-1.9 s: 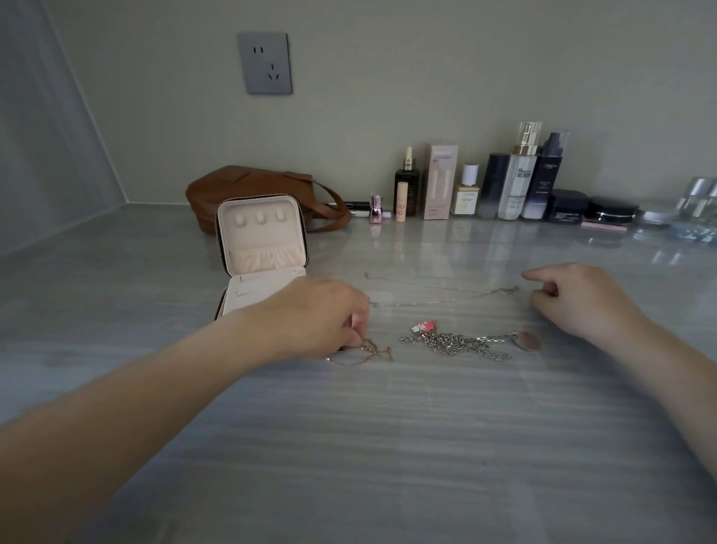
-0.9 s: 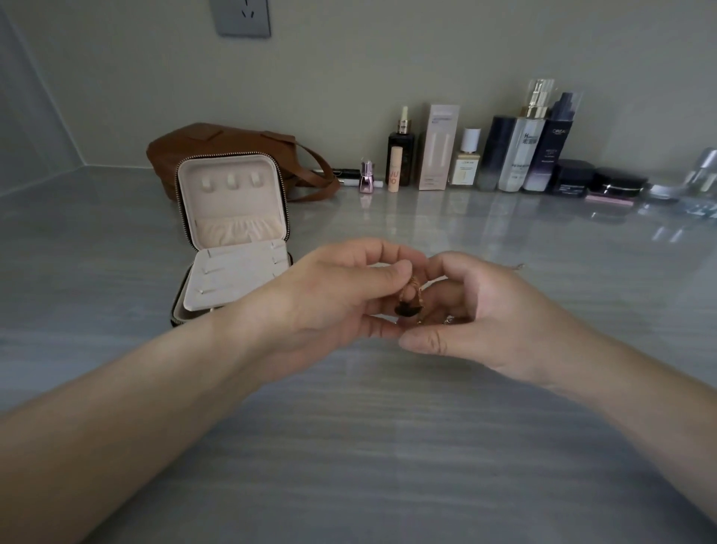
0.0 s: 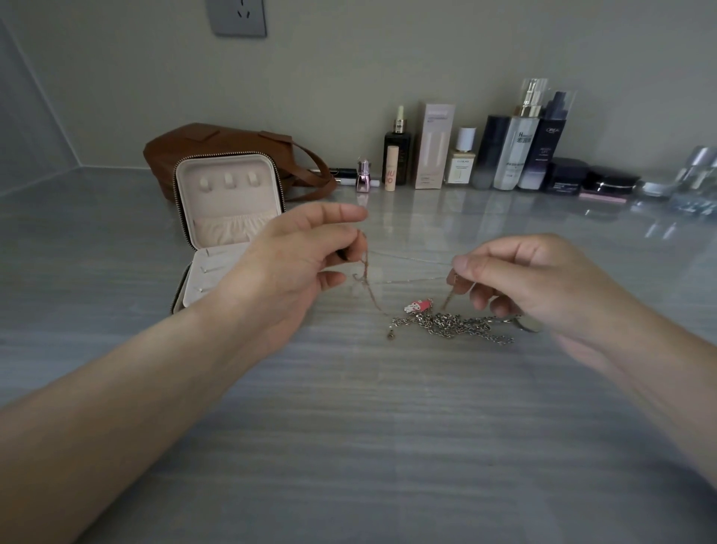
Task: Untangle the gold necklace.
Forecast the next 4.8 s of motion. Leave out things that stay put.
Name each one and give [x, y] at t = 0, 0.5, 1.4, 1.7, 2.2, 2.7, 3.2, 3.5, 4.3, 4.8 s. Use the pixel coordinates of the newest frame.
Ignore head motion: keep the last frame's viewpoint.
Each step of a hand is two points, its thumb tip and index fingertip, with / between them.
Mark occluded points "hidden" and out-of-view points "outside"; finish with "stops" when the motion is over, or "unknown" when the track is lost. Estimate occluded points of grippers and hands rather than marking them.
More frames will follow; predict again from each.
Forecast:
thin gold necklace with pendant: [375, 301] [407, 311] [432, 273] [433, 263] [446, 270] [443, 269] [407, 301] [420, 265] [423, 275] [435, 293]
left hand: [355, 227]/[370, 212] [410, 276]/[437, 263] [373, 233]/[381, 226] [350, 222]/[358, 217] [341, 224]/[351, 218] [333, 207]/[346, 196] [407, 250]/[417, 239] [373, 216]/[385, 202] [363, 245]/[378, 234] [440, 290]/[437, 288]
right hand: [446, 264]/[447, 285] [433, 282]/[405, 294] [477, 219]/[480, 281] [478, 223]/[479, 270] [465, 261]/[451, 265] [458, 247]/[475, 285] [429, 294]/[405, 276] [428, 300]/[423, 303] [465, 236]/[457, 258] [458, 251]/[440, 265]

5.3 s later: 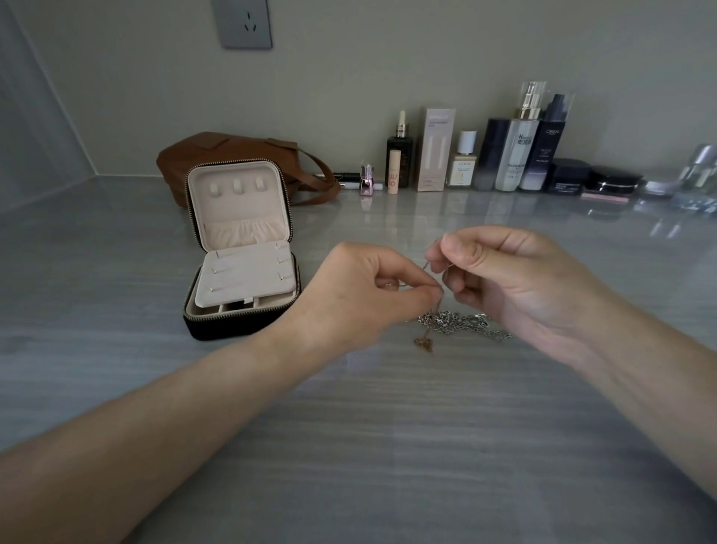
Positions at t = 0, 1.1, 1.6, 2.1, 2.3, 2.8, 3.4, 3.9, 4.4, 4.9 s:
thin gold necklace with pendant: [431, 294] [407, 300] [410, 291] [427, 287] [433, 287] [432, 292] [427, 295] [412, 302] [419, 293] [418, 290]
left hand: [444, 288]/[442, 293] [409, 285]/[402, 301] [404, 271]/[396, 300] [412, 302]/[413, 306] [412, 289]/[425, 305] [433, 297]/[438, 302] [420, 301]/[412, 295] [419, 285]/[423, 292] [411, 274]/[413, 285] [414, 269]/[417, 291]
right hand: [444, 251]/[424, 262] [415, 316]/[414, 304] [418, 303]/[424, 309] [441, 271]/[459, 294] [443, 269]/[459, 289] [442, 271]/[451, 292] [428, 297]/[433, 304] [411, 324]/[417, 324] [419, 294]/[413, 302] [402, 288]/[406, 286]

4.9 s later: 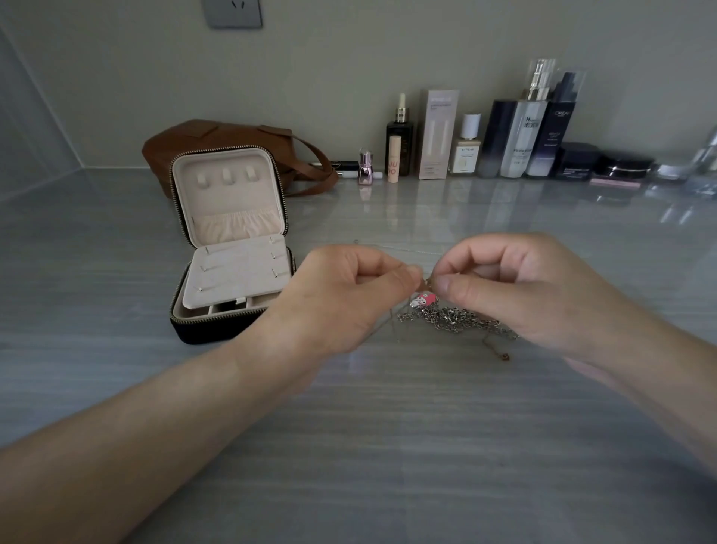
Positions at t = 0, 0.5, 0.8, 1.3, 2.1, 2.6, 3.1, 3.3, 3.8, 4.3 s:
thin gold necklace with pendant: [426, 287] [429, 288] [420, 304] [408, 330] [427, 267] [442, 301] [442, 305] [415, 312] [412, 296] [428, 287]
left hand: [420, 264]/[424, 288] [418, 282]/[429, 289] [397, 281]/[412, 276] [411, 258]/[441, 233] [441, 303]/[433, 278] [466, 311]/[465, 314] [441, 290]/[437, 310] [420, 277]/[430, 296] [414, 272]/[415, 290] [424, 288]/[426, 290]
right hand: [409, 286]/[413, 283] [434, 274]/[425, 296] [428, 284]/[414, 300] [398, 321]/[393, 289] [466, 248]/[451, 259] [455, 243]/[434, 253] [439, 271]/[410, 268] [433, 252]/[417, 290] [430, 294]/[411, 298] [441, 271]/[431, 288]

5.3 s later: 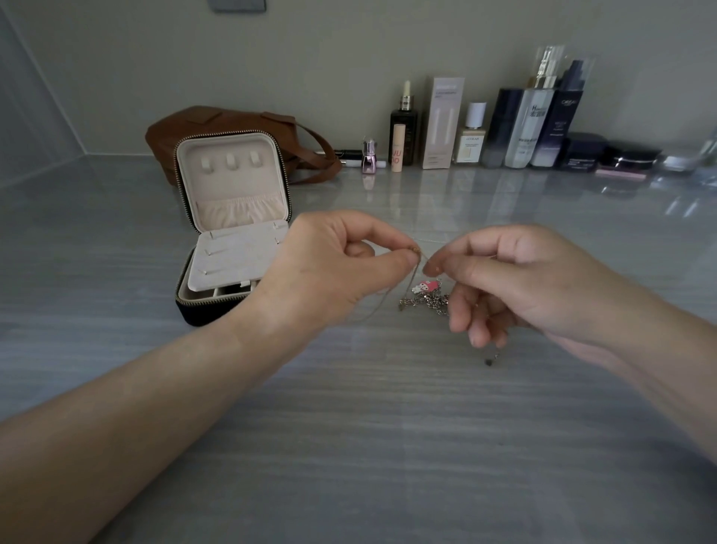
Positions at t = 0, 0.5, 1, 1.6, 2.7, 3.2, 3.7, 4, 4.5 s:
thin gold necklace with pendant: [416, 269] [417, 278] [419, 280] [423, 264] [444, 296] [401, 341] [428, 350] [444, 343] [451, 326]
left hand: [418, 252]/[416, 258] [415, 256]/[412, 260] [424, 263]/[422, 268] [409, 271]/[399, 280] [400, 293]/[403, 296] [353, 311]/[365, 313] [419, 330]/[443, 324] [448, 343]/[452, 344] [448, 333]/[450, 332]
right hand: [436, 266]/[424, 279] [418, 302]/[426, 304] [406, 301]/[415, 298] [456, 236]/[459, 246] [456, 270]/[460, 285] [475, 332]/[478, 337] [461, 346]/[470, 353] [465, 311]/[468, 316] [472, 294]/[479, 300]

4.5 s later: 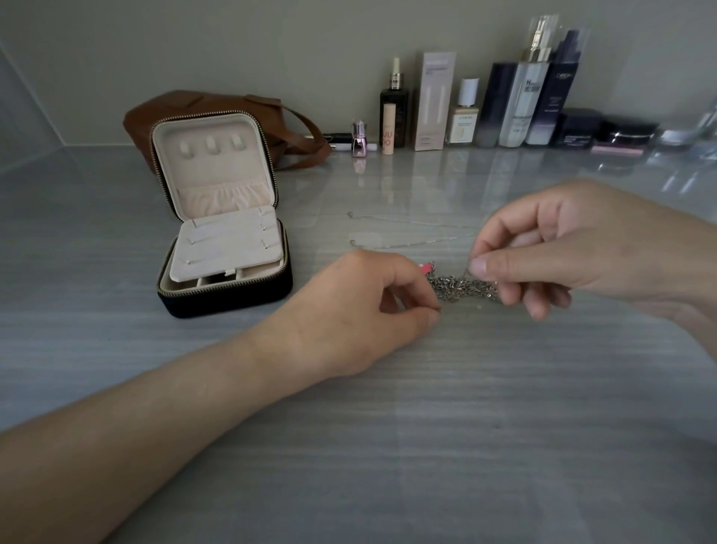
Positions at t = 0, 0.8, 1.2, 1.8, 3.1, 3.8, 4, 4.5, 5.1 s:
thin gold necklace with pendant: [445, 308] [423, 300] [423, 305] [411, 304] [398, 305] [388, 312] stops
left hand: [441, 316]/[444, 315] [412, 304]/[410, 303] [417, 305]/[419, 305] [412, 295]/[419, 290] [409, 293]/[415, 291] [411, 285]/[417, 284] [405, 281]/[408, 279] [401, 283]/[409, 276] [430, 286]/[426, 270]
right hand: [466, 274]/[473, 281] [462, 298]/[470, 302] [460, 326]/[448, 312] [448, 338]/[457, 318] [434, 276]/[437, 277] [420, 320]/[387, 315] [416, 312]/[417, 314] [448, 254]/[460, 292] [419, 351]/[421, 336]

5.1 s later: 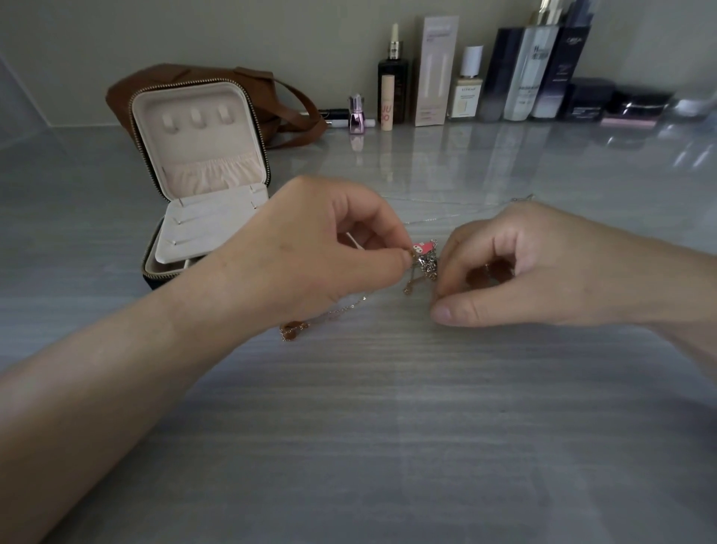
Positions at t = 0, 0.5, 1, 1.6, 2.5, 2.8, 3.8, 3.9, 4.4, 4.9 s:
thin gold necklace with pendant: [387, 286] [390, 292] [386, 286] [379, 285] [373, 276] [370, 277] [373, 284] [375, 285] [373, 284] [369, 278]
left hand: [431, 263]/[427, 246] [422, 274]/[423, 278] [418, 258]/[422, 261] [409, 252]/[411, 258] [407, 239]/[414, 244] [401, 240]/[404, 243] [409, 246]/[412, 252] [413, 252]/[415, 256] [401, 252]/[408, 254] [399, 238]/[398, 249]
right hand: [420, 331]/[422, 316] [410, 280]/[412, 282] [407, 247]/[419, 265] [403, 258]/[415, 257] [395, 266]/[390, 255] [407, 264]/[411, 266] [398, 262]/[405, 258] [403, 268]/[408, 263] [405, 264]/[406, 266] [410, 264]/[407, 270]

